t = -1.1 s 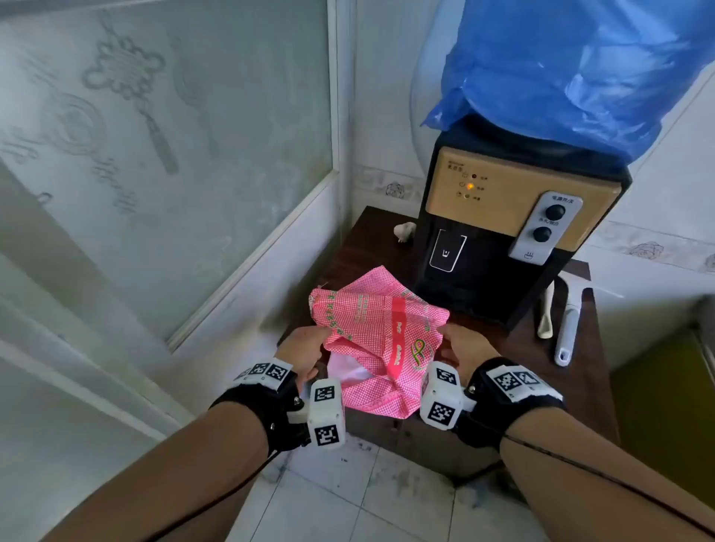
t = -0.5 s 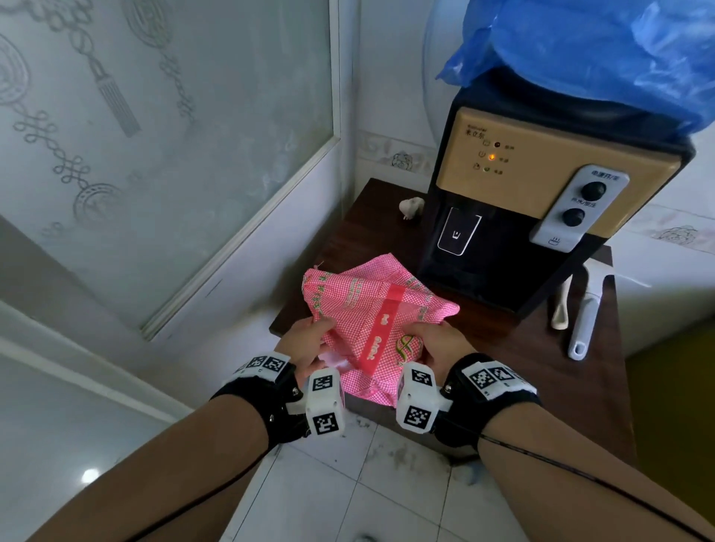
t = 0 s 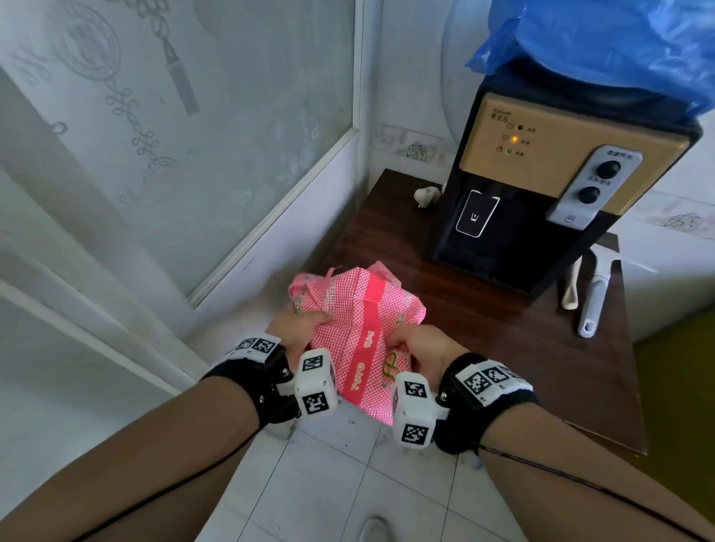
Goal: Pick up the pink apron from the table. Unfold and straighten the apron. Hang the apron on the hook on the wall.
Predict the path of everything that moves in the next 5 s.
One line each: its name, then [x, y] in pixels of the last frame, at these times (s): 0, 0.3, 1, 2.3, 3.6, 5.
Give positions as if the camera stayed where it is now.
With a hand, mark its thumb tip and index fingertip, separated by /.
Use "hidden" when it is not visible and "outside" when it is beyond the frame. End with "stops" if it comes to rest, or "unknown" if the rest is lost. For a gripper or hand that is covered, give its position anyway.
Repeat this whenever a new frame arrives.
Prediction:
pink checkered apron: [360, 333] [315, 342] [88, 488] outside outside outside
left hand: [333, 310]/[327, 311] [280, 325]/[280, 306] [62, 408]/[95, 374] outside outside unknown
right hand: [384, 346]/[384, 341] [344, 350]/[363, 350] [44, 349]/[87, 355] outside outside outside

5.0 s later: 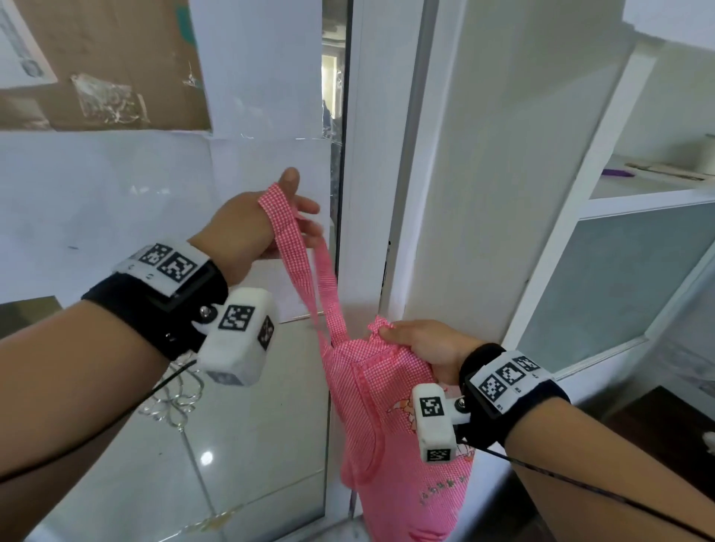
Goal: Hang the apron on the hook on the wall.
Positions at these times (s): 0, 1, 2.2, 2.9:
pink checkered apron: [391, 430] [202, 433] [127, 204] [76, 238]
left hand: [300, 174]/[318, 213] [212, 161]/[221, 119] outside outside
right hand: [379, 331]/[370, 343] [245, 154]/[257, 126] outside outside

